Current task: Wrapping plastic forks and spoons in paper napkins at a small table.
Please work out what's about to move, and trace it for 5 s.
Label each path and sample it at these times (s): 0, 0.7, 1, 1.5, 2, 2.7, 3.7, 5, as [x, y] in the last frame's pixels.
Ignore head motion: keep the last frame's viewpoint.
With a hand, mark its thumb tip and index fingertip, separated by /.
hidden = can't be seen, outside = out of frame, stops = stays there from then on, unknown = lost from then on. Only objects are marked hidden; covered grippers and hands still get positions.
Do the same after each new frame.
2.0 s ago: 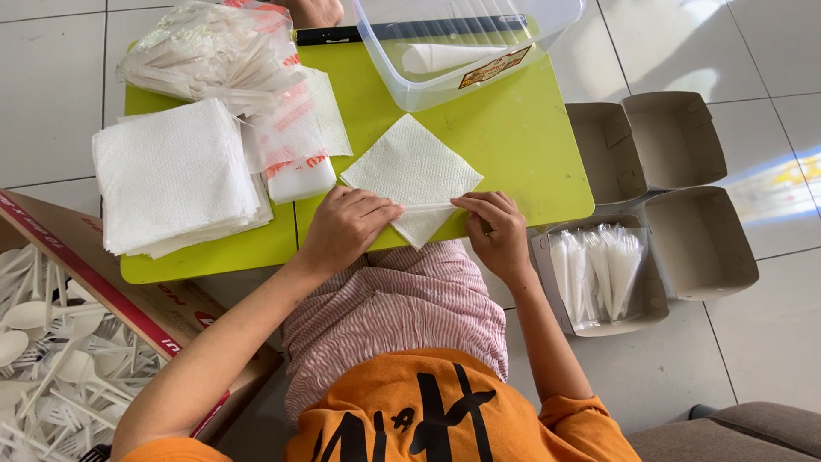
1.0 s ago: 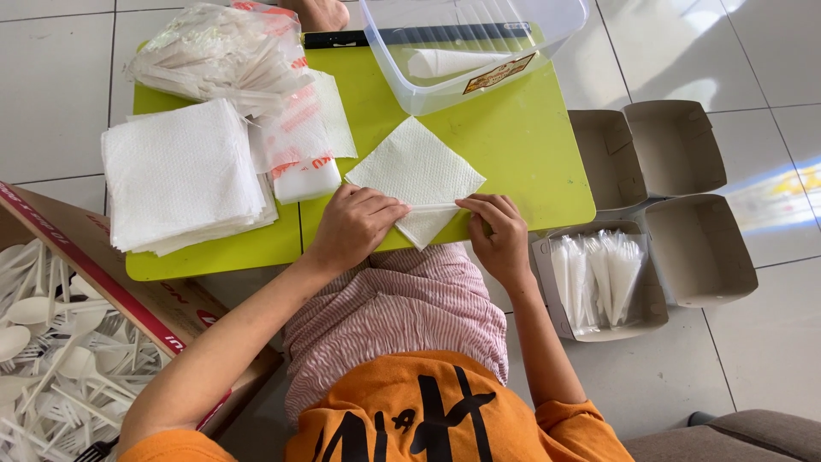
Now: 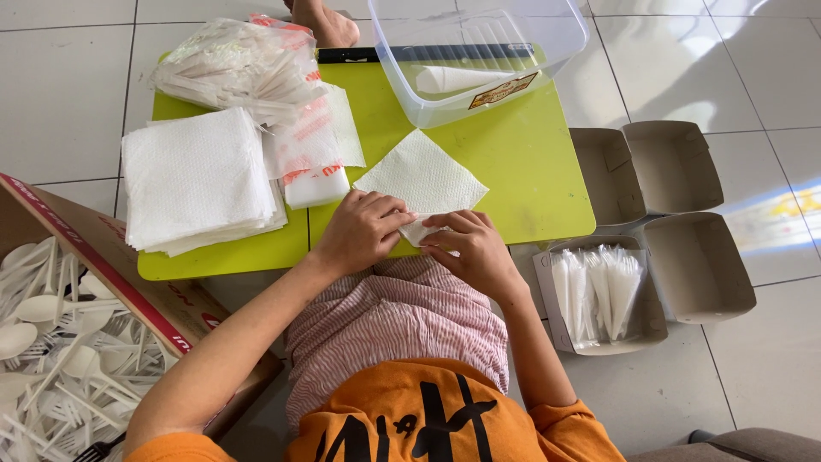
white paper napkin: [419, 185] [418, 178] [416, 175] [419, 181] [416, 178] [413, 189] [419, 200] [421, 205]
left hand: [399, 223]/[408, 222] [388, 224]/[407, 207] [391, 223]/[406, 213] [394, 228]/[410, 214] [400, 225]/[400, 217] [389, 236]/[392, 224] [381, 226]/[393, 212] [361, 225]/[380, 204]
right hand: [427, 249]/[426, 244] [425, 195]/[422, 191] [423, 205]/[421, 187] [422, 231]/[423, 214] [427, 228]/[420, 210] [437, 230]/[425, 220] [447, 229]/[441, 219] [466, 222]/[455, 211]

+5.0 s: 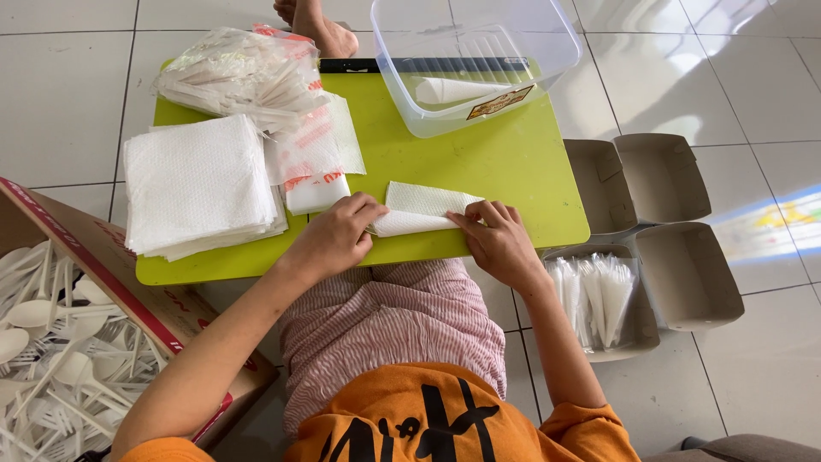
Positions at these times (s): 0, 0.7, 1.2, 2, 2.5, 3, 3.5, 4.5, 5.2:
white paper napkin: [421, 212] [423, 211] [421, 211] [421, 218] [436, 212] [435, 209] [428, 202] [390, 207] [424, 153]
clear plastic fork and spoon: hidden [375, 212] [376, 213] [375, 222] [380, 207] [377, 202] [368, 184] [342, 198] [441, 99]
left hand: [361, 231]/[381, 210] [375, 220]/[375, 192] [363, 227]/[372, 200] [369, 236]/[382, 204] [383, 214]/[386, 197] [366, 200]/[367, 187] [360, 201]/[365, 169] [355, 181]/[336, 202] [318, 211]/[318, 194]
right hand: [464, 229]/[454, 219] [464, 222]/[459, 214] [464, 223]/[459, 211] [462, 225]/[461, 211] [480, 214]/[476, 204] [474, 221]/[477, 205] [468, 228]/[464, 207] [439, 221]/[435, 212] [402, 215]/[401, 199]

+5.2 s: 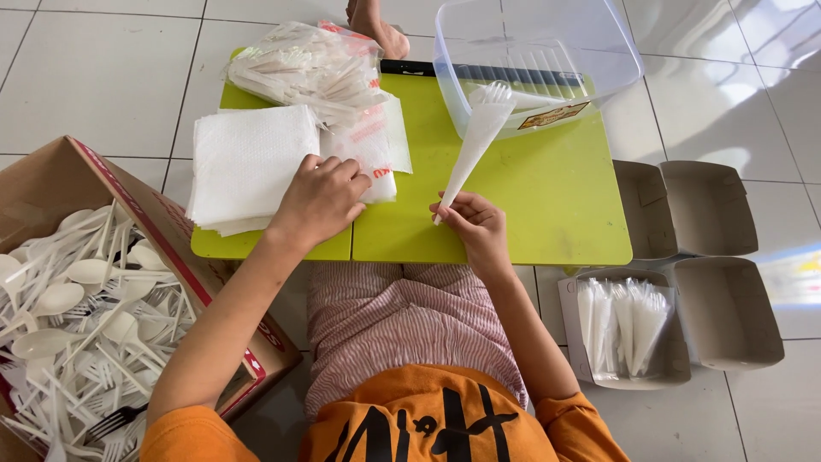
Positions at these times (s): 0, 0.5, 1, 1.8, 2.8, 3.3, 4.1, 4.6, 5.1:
white paper napkin: [471, 153] [473, 152] [473, 152] [581, 262] [556, 282] [550, 273] [520, 262] [508, 241] [480, 228]
clear plastic fork and spoon: [494, 101] [496, 102] [496, 102] [678, 273] [646, 301] [640, 277] [586, 239] [570, 230] [526, 201]
small clear plastic sleeve: [376, 184] [376, 181] [380, 186] [437, 260] [450, 252] [447, 262] [427, 299] [430, 286] [422, 289]
left hand: [360, 201]/[362, 183] [354, 189]/[360, 185] [367, 191]/[375, 186] [425, 264]/[445, 223] [439, 272]/[463, 256] [439, 264]/[454, 224] [437, 284]/[455, 236] [443, 271]/[447, 222] [444, 269]/[450, 233]
right hand: [442, 212]/[443, 196] [442, 210]/[446, 191] [441, 212]/[447, 195] [475, 247]/[493, 242] [456, 260]/[469, 251] [463, 275]/[467, 262] [453, 292]/[447, 279] [500, 246]/[496, 211] [518, 203]/[526, 182]

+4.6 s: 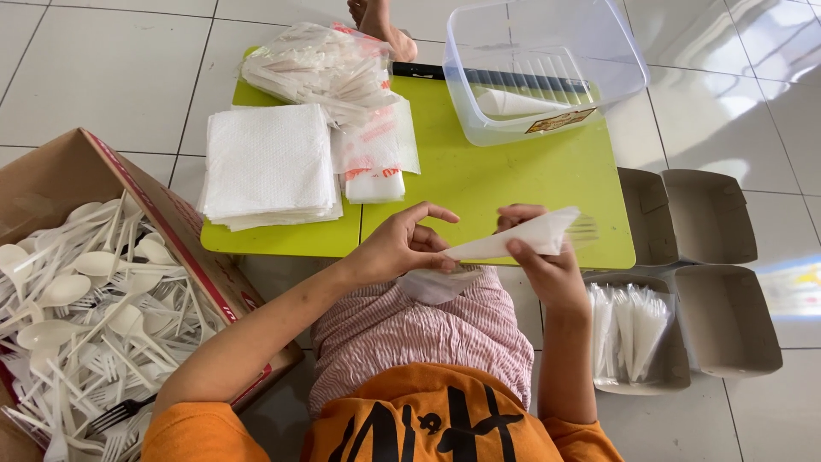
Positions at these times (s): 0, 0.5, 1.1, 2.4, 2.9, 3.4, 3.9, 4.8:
white paper napkin: [516, 240] [488, 226] [447, 245] [436, 259] [572, 87] [505, 119] [505, 106] hidden
clear plastic fork and spoon: [577, 230] [535, 200] [474, 209] [446, 235] hidden hidden hidden hidden
small clear plastic sleeve: [436, 282] [428, 286] [429, 281] [439, 266] [573, 84] [505, 119] [505, 106] hidden
left hand: [450, 268]/[454, 220] [451, 266]/[458, 230] [449, 258]/[455, 228] [435, 225]/[431, 212] [496, 146]/[503, 111] [478, 137]/[481, 126] [386, 155]/[400, 121] [152, 381]/[127, 348]
right hand: [508, 244]/[504, 209] [527, 202]/[535, 181] [468, 213]/[473, 196] [443, 277]/[458, 269] [604, 112]/[617, 121] [509, 125]/[517, 111] [495, 36]/[503, 28] [171, 302]/[158, 307]

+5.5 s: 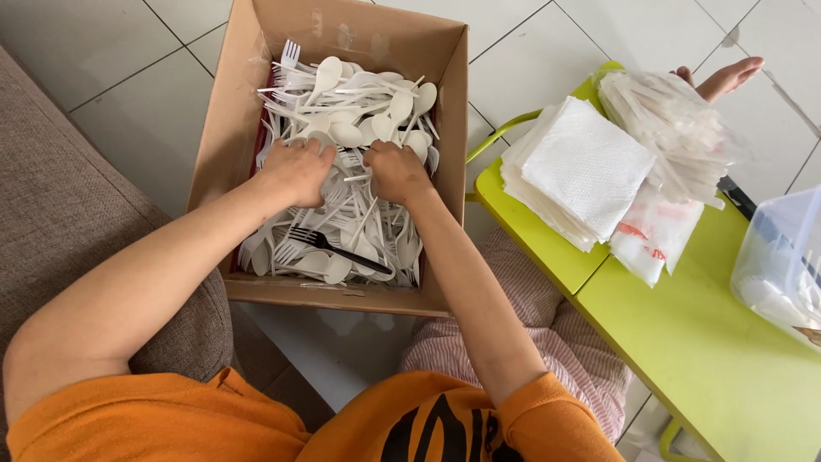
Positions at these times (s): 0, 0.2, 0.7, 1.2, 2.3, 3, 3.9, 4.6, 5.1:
clear plastic fork and spoon: hidden hidden hidden hidden hidden [329, 107] [337, 134] [314, 128] [311, 127]
left hand: [320, 193]/[326, 154] [324, 186]/[324, 176] [278, 156]/[283, 153] [273, 163]/[272, 160] [269, 176]/[274, 135] [299, 56]/[288, 58] [346, 66]/[346, 109] [291, 18]/[294, 70] [276, 19]/[267, 69]
right hand: [382, 174]/[368, 167] [350, 164]/[344, 139] [397, 112]/[399, 104] [425, 99]/[421, 96] [425, 97]/[409, 106] [357, 131]/[350, 123] [345, 130]/[329, 167] [330, 173]/[313, 159] [329, 160]/[318, 166]

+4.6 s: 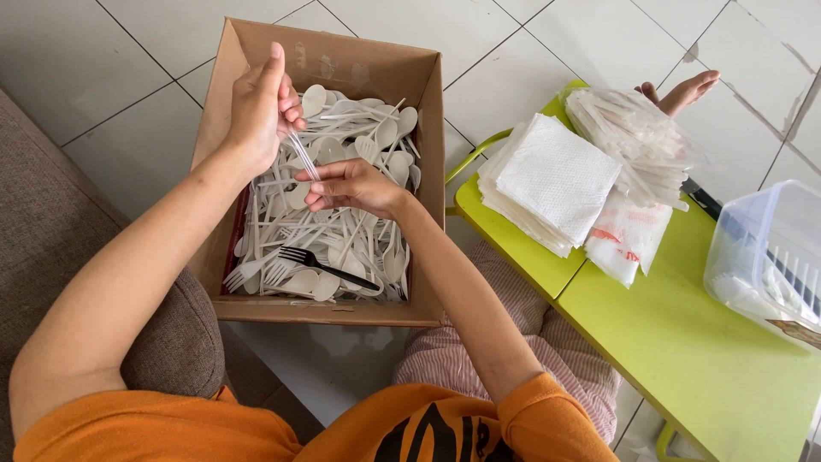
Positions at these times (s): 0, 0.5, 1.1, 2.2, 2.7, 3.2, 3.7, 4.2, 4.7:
clear plastic fork and spoon: [299, 148] [296, 147] [293, 144] [552, 191] [654, 238] [643, 258] [672, 277] [774, 392] [739, 395]
white paper napkin: hidden hidden [555, 177] [555, 177] [555, 177] [550, 176] [620, 119] [635, 353] [662, 340]
left hand: [274, 48]/[279, 95] [260, 49]/[253, 95] [257, 66]/[264, 74] [561, 96]/[584, 114] [596, 186]/[608, 148] [571, 190]/[582, 161] [618, 89]/[633, 96] [632, 394]/[655, 369] [637, 384]/[677, 400]
right hand: [316, 189]/[300, 177] [314, 177]/[305, 183] [321, 173]/[299, 171] [588, 242]/[569, 223] [671, 296]/[655, 275] [651, 311]/[636, 291] [669, 323]/[660, 302] [746, 437]/[741, 408] [722, 459]/[723, 434]

